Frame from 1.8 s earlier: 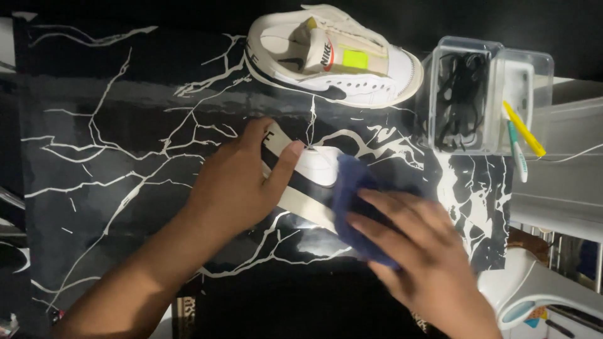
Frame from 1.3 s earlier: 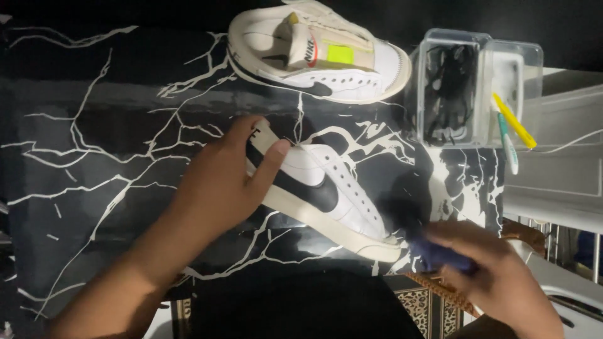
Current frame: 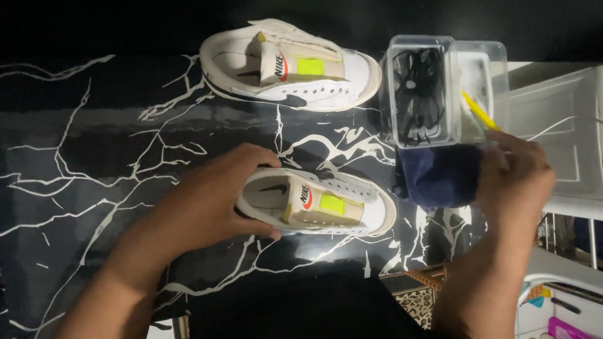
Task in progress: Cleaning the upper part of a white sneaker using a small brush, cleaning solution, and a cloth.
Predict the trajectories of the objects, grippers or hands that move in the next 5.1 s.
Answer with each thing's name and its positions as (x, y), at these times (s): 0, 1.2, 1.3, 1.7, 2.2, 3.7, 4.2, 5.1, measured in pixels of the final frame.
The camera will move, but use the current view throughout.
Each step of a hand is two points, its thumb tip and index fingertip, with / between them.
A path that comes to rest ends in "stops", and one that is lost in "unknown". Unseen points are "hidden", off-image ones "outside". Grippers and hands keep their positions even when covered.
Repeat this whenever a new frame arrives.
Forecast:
white Nike sneaker: (316, 202) (316, 202) (316, 202) (319, 202) (317, 195) (303, 192) (307, 192) (316, 186)
green and white toothbrush: (492, 146) (445, 136) (440, 138) (455, 135) (464, 154) (413, 195) (426, 174) (324, 210)
left hand: (277, 245)/(280, 177) (277, 246)/(280, 173) (278, 244)/(279, 171) (285, 245)/(277, 175) (273, 208)/(264, 168) (264, 208)/(245, 173) (265, 212)/(251, 187) (284, 213)/(251, 184)
right hand: (498, 150)/(486, 142) (465, 163)/(467, 157) (460, 163)/(463, 155) (485, 167)/(473, 182) (491, 174)/(473, 192) (440, 202)/(432, 195) (447, 190)/(438, 186) (343, 223)/(347, 215)

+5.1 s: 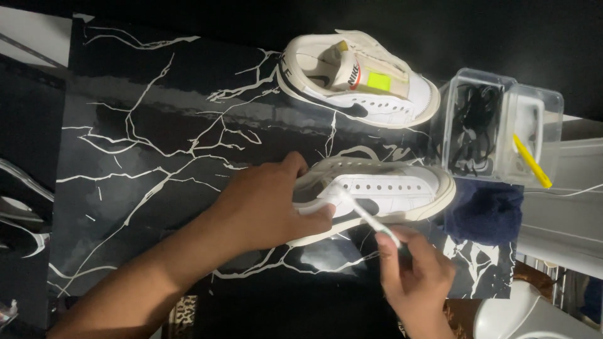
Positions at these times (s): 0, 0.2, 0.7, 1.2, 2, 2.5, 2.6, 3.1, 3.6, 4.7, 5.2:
green and white toothbrush: (371, 220) (384, 213) (421, 212) (435, 213) (435, 206) (406, 215) (391, 223) (387, 229) (413, 214) (416, 211) (372, 217)
left hand: (333, 216)/(301, 183) (332, 216)/(300, 184) (330, 214)/(299, 184) (327, 212)/(298, 181) (327, 209)/(299, 180) (324, 205)/(298, 177) (324, 205)/(297, 175) (322, 201)/(296, 178) (323, 204)/(297, 177) (328, 215)/(299, 181) (330, 214)/(299, 182)
right hand: (382, 238)/(387, 230) (391, 240)/(393, 234) (424, 246)/(420, 242) (436, 243)/(429, 241) (439, 237)/(429, 236) (415, 242)/(405, 249) (399, 247)/(391, 244) (392, 249)/(388, 254) (417, 244)/(407, 252) (427, 242)/(410, 251) (383, 244)/(372, 249)

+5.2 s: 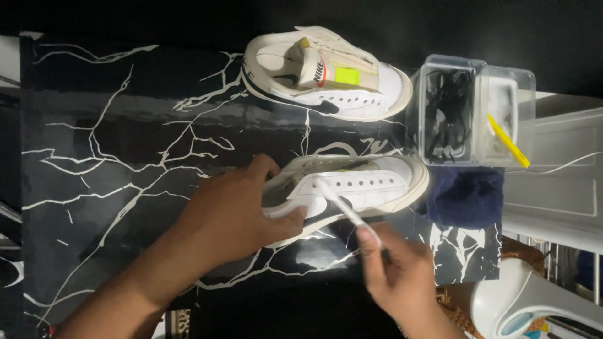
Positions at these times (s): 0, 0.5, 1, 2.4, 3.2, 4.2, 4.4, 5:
white Nike sneaker: (341, 195) (339, 194) (335, 190) (337, 190) (336, 205) (332, 215) (331, 215) (323, 215)
dark blue cloth: (464, 197) (464, 197) (464, 197) (464, 197) (464, 197) (414, 222) (387, 214) (375, 209)
green and white toothbrush: (351, 214) (380, 217) (385, 214) (413, 208) (495, 153) (499, 156) stops
left hand: (307, 215)/(275, 184) (303, 214)/(273, 182) (298, 207)/(272, 180) (298, 207)/(272, 180) (295, 242)/(282, 185) (294, 236)/(294, 196) stops
right hand: (362, 240)/(353, 245) (388, 245)/(382, 246) (394, 238)/(389, 250) (415, 229)/(409, 245) (523, 177)/(526, 176) (406, 258)/(415, 234) (362, 245)/(370, 222) (353, 237)/(363, 210)

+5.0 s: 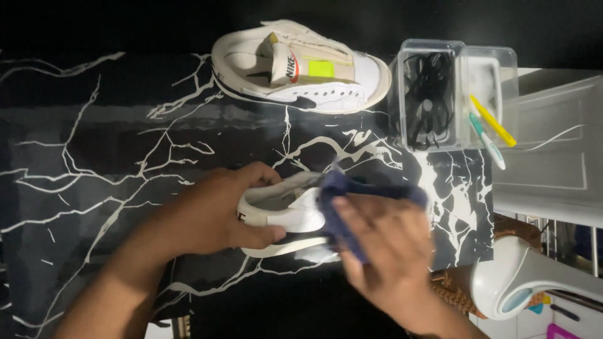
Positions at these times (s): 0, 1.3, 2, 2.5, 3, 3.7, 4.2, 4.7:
white Nike sneaker: (311, 213) (326, 215) (332, 201) (309, 196) (324, 196) (312, 192) (327, 200) (323, 210)
dark blue cloth: (356, 205) (437, 198) (450, 200) (352, 197) (295, 299) (370, 189) (423, 198) (416, 197)
left hand: (280, 239)/(281, 192) (279, 250)/(282, 195) (296, 218)/(289, 163) (283, 192)/(272, 175) (282, 187)/(270, 172) (291, 220)/(282, 162) (294, 243)/(292, 169) (291, 267)/(293, 183)
right hand: (342, 233)/(348, 206) (441, 200)/(443, 194) (468, 202)/(459, 194) (334, 213)/(348, 187) (313, 338)/(300, 295) (347, 215)/(355, 194) (424, 203)/(432, 189) (409, 197)/(408, 192)

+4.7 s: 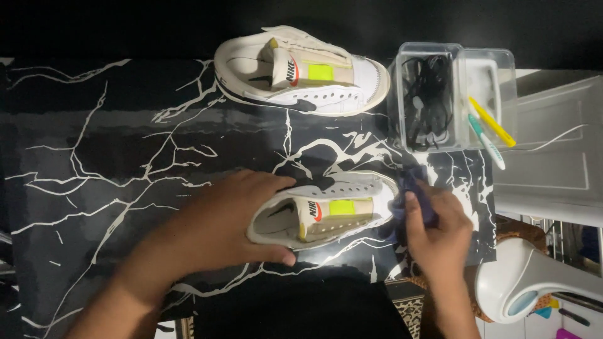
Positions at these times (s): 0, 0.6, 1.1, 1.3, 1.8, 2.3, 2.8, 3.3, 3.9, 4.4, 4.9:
white Nike sneaker: (323, 211) (328, 227) (342, 227) (339, 231) (330, 223) (322, 223) (340, 209) (333, 211) (333, 210) (341, 208) (325, 197)
dark blue cloth: (415, 198) (408, 196) (430, 212) (391, 201) (396, 209) (386, 207) (426, 208) (429, 206) (430, 203) (433, 201) (421, 196)
left hand: (291, 268)/(294, 185) (292, 275)/(308, 204) (321, 273)/(326, 231) (306, 301)/(328, 226) (311, 286)/(323, 187) (303, 265)/(333, 188) (298, 256)/(320, 177) (284, 253)/(310, 179) (278, 260)/(308, 176) (271, 245)/(314, 179) (270, 243)/(290, 174)
right hand: (408, 198)/(407, 193) (408, 192)/(402, 185) (441, 226)/(438, 209) (378, 237)/(376, 214) (381, 243)/(390, 222) (355, 235)/(369, 214) (419, 211)/(433, 202) (430, 204)/(426, 210) (429, 201)/(427, 205) (433, 201)/(428, 208) (427, 200)/(427, 206)

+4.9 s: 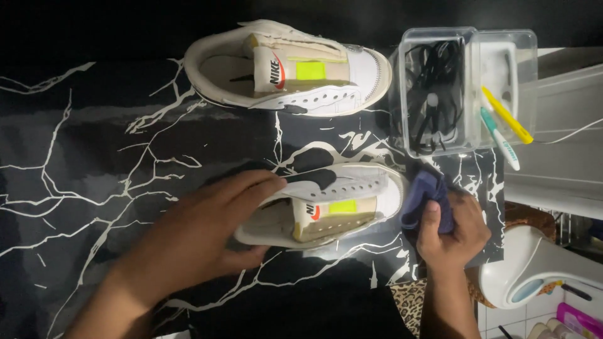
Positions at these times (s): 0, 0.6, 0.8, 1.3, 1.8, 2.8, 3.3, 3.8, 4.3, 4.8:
dark blue cloth: (426, 198) (403, 196) (406, 193) (417, 205) (419, 212) (397, 199) (436, 203) (454, 188) stops
green and white toothbrush: (497, 136) (497, 136) (497, 136) (497, 136) (497, 136) (497, 136) (497, 136) (497, 136) (497, 136) (515, 143)
left hand: (264, 258)/(282, 185) (278, 253)/(293, 183) (273, 249)/(288, 180) (272, 250)/(289, 181) (271, 249)/(293, 183) (267, 253)/(291, 183) (274, 252)/(291, 183) (271, 254)/(288, 180) (273, 254)/(290, 180) (276, 250)/(287, 177)
right hand: (433, 203)/(432, 207) (381, 222)/(395, 199) (394, 227)/(394, 201) (415, 224)/(423, 200) (410, 238)/(410, 218) (387, 217)/(398, 195) (451, 203)/(447, 211) (440, 194)/(490, 184) (462, 200)/(504, 179) (518, 151)/(518, 133)

